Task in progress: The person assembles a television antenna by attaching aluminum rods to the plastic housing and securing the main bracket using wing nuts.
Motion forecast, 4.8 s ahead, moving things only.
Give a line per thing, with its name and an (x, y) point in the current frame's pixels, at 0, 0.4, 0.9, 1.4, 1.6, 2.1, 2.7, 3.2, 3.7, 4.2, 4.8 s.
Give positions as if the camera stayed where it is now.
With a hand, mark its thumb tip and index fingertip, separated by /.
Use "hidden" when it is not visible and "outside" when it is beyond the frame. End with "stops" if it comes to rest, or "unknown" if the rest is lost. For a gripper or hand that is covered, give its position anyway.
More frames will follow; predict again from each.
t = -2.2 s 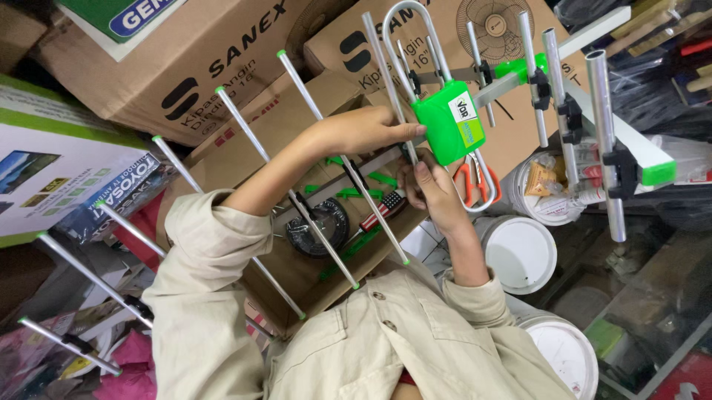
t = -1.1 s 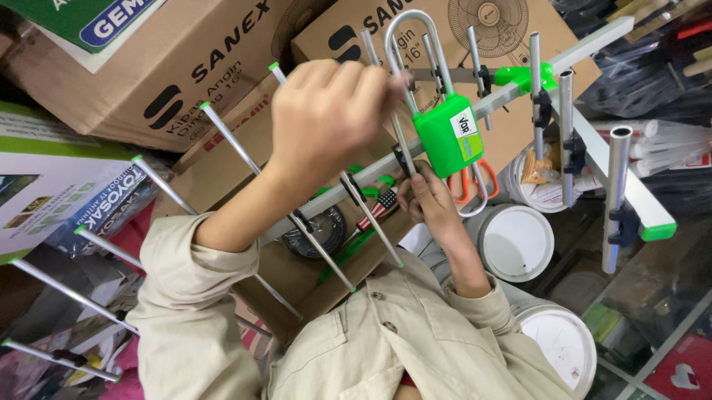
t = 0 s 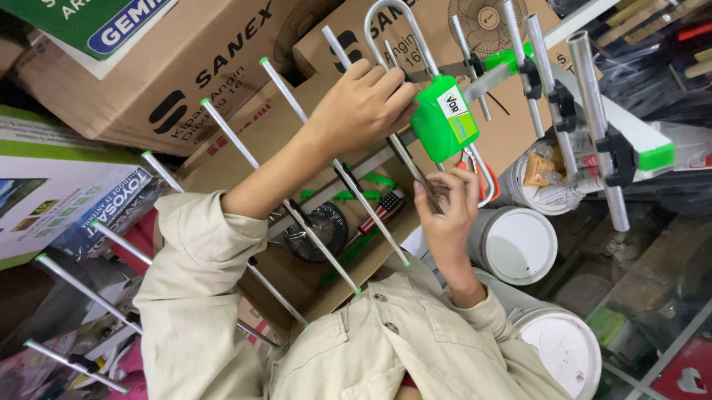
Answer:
TV antenna with green housing: (443, 118) (444, 122) (448, 131) (446, 125) (442, 122) (427, 102) (440, 132) (440, 133) (449, 145) (453, 147) (458, 153)
aluminum rod: (382, 120) (382, 125) (388, 130) (389, 132) (388, 132) (380, 120) (400, 132) (398, 130) (405, 138) (405, 137) (407, 144)
left hand: (415, 101)/(405, 93) (415, 99)/(398, 95) (417, 114)/(390, 121) (414, 115)/(392, 120) (414, 115)/(391, 117) (373, 74)/(384, 77) (423, 153)/(402, 163) (418, 148)/(377, 160) (425, 150)/(393, 173) (425, 151)/(389, 168) (422, 138)/(395, 161)
right hand: (417, 184)/(432, 175) (415, 181)/(431, 176) (426, 190)/(427, 210) (425, 196)/(435, 186) (424, 198)/(435, 184) (417, 192)/(414, 185) (414, 183)/(406, 148) (415, 181)/(409, 148) (417, 187)/(417, 163) (418, 185)/(417, 157) (424, 193)/(413, 177)

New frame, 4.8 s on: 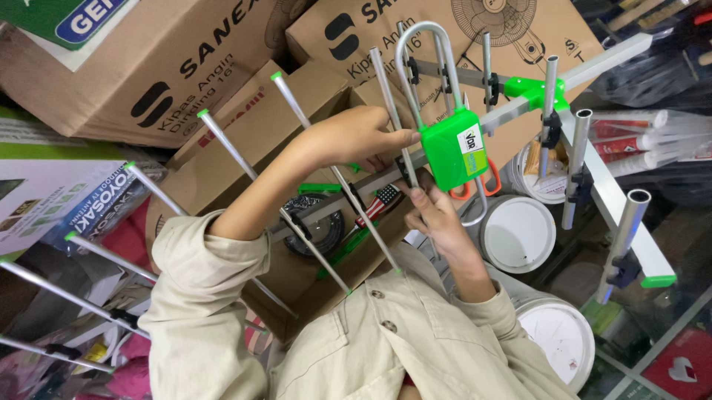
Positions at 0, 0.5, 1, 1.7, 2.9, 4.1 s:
TV antenna with green housing: (454, 149) (445, 153) (442, 155) (446, 163) (440, 154) (443, 153)
aluminum rod: (400, 139) (388, 151) (387, 152) (396, 156) (381, 151) (384, 154)
left hand: (416, 135)/(389, 158) (402, 151)/(389, 158) (405, 157)/(402, 161) (408, 165)/(391, 172) (396, 154)/(398, 162) (426, 129)/(421, 100)
right hand: (419, 189)/(408, 172) (413, 198)/(399, 175) (408, 198)/(397, 198) (406, 206)/(401, 201) (402, 206)/(394, 197) (415, 216)/(435, 208)

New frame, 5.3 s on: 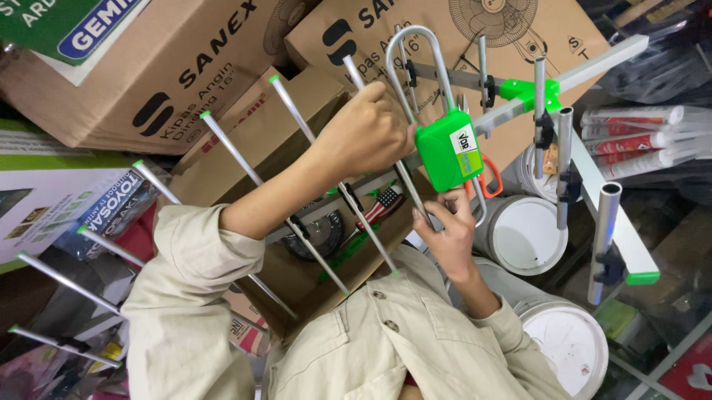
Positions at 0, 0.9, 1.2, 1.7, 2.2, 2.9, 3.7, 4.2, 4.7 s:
TV antenna with green housing: (449, 150) (432, 133) (440, 138) (448, 141) (445, 145) (451, 144) stops
aluminum rod: (390, 144) (358, 137) (384, 127) (407, 127) (388, 128) (402, 137) (391, 124) (393, 128) (394, 133)
left hand: (411, 130)/(377, 138) (379, 110)/(365, 113) (351, 157)/(336, 163) (386, 191)/(367, 165) (405, 175)/(377, 170) (417, 137)/(388, 154) (413, 146)/(401, 147) (413, 150)/(397, 151) (401, 123)/(389, 123)
right hand: (414, 212)/(425, 203) (412, 197)/(418, 190) (422, 194)/(423, 193) (437, 198)/(445, 194) (413, 196)/(406, 182) (421, 199)/(406, 188) (416, 183)/(399, 171) (417, 185)/(403, 185) (416, 185)/(400, 178)

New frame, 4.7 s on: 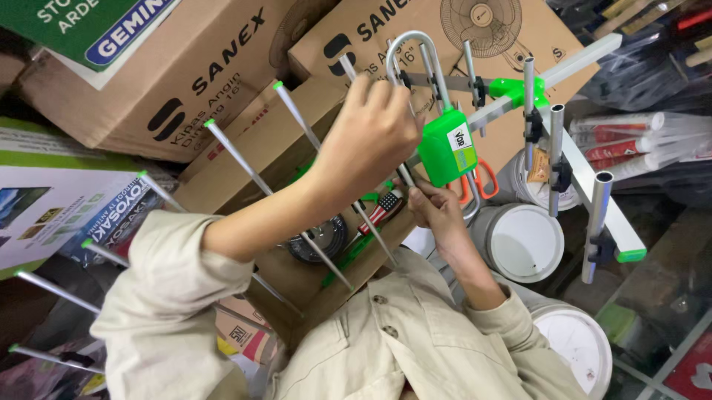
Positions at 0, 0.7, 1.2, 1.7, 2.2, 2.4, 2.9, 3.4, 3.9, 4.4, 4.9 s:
TV antenna with green housing: (446, 147) (447, 148) (447, 142) (445, 149) (426, 142) (429, 145) (432, 128) (414, 111) stops
aluminum rod: (389, 140) (387, 148) (386, 140) (384, 143) (363, 139) (372, 133) (380, 117) (352, 97) (371, 108) (371, 111) (361, 110)
left hand: (396, 130)/(384, 130) (419, 136)/(380, 139) (434, 113)/(413, 100) (430, 115)/(402, 128) (394, 115)/(381, 91) (366, 151)/(337, 158) (387, 167)/(366, 168) (369, 150)/(352, 176) (391, 139)/(344, 169) (392, 134)/(362, 154) (384, 125)/(387, 121)
right hand: (413, 190)/(397, 184) (426, 200)/(434, 188) (423, 202)/(488, 159) (430, 203)/(474, 161) (420, 201)/(469, 156) (423, 200)/(473, 159) (424, 184)/(477, 142) (400, 174)/(399, 164) (401, 172)/(394, 143) (394, 178)/(388, 155) (395, 167)/(396, 131)

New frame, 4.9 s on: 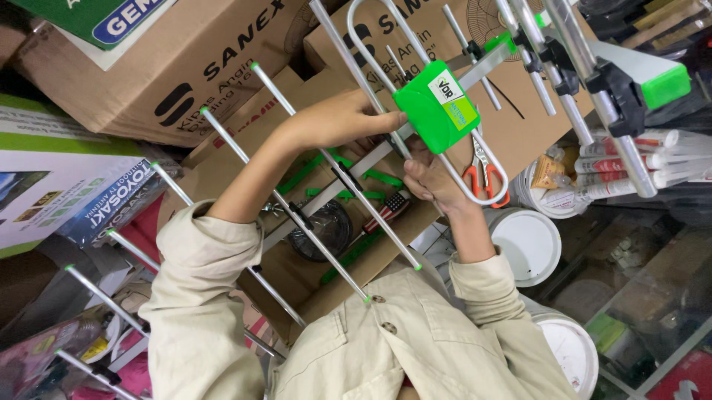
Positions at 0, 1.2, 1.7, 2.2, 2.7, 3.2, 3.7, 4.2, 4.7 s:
TV antenna with green housing: (436, 107) (434, 111) (435, 108) (432, 112) (432, 113) (432, 109) (439, 126) (436, 123) (429, 122)
aluminum rod: (376, 102) (378, 122) (382, 122) (379, 127) (380, 128) (383, 132) (390, 145) (385, 130) (385, 151)
left hand: (401, 119)/(402, 116) (383, 99)/(352, 52) (386, 97)/(350, 48) (364, 91)/(280, 31) (380, 53)/(350, 82) (378, 55)/(353, 77) (358, 115)/(336, 110) (385, 179)/(348, 173) (376, 178)/(345, 167)
right hand: (407, 163)/(410, 126) (399, 163)/(396, 110) (397, 145)/(394, 99) (392, 148)/(385, 116) (393, 149)/(376, 143) (392, 147)/(375, 136) (444, 205)/(416, 208) (450, 210)/(438, 220) (445, 221)/(422, 221)

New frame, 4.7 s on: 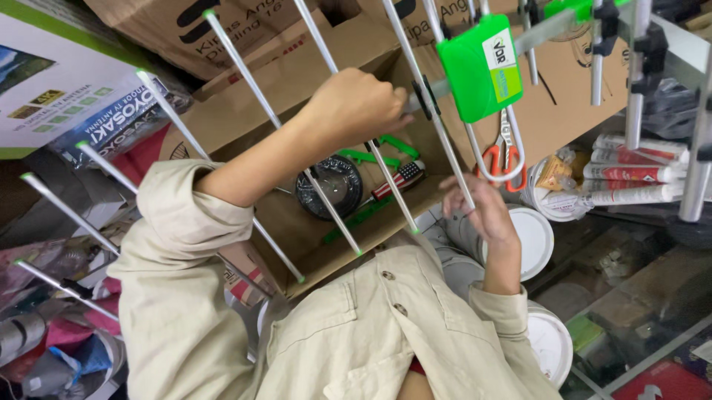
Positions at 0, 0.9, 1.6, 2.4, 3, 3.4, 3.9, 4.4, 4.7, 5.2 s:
TV antenna with green housing: (479, 68) (452, 55) (449, 61) (443, 53) (433, 50) (433, 43) (430, 46) (435, 49) (439, 56) (437, 60)
aluminum rod: (425, 94) (402, 81) (398, 87) (392, 81) (382, 76) (373, 63) (374, 75) (378, 84) (381, 88) (382, 96)
American-flag screwdriver: (393, 183) (393, 183) (386, 180) (373, 132) stops
small green end cap: hidden hidden hidden hidden hidden hidden (440, 185) (434, 186) (432, 190) (432, 201)
left hand: (409, 122)/(378, 107) (366, 97)/(360, 90) (351, 99)/(351, 98) (345, 98)/(344, 98) (339, 94)/(341, 90) (345, 93)/(335, 86) (359, 105)/(333, 86) (366, 109)/(340, 90) (369, 118)/(343, 93) (371, 114)/(341, 99)
right hand: (467, 184)/(442, 183) (400, 179)/(385, 172) (405, 167)/(393, 157) (406, 172)/(410, 175) (409, 173)/(411, 174) (412, 183)/(406, 174) (436, 190)/(450, 187) (430, 190)/(444, 189) (428, 194)/(442, 193) (430, 204)/(438, 203)

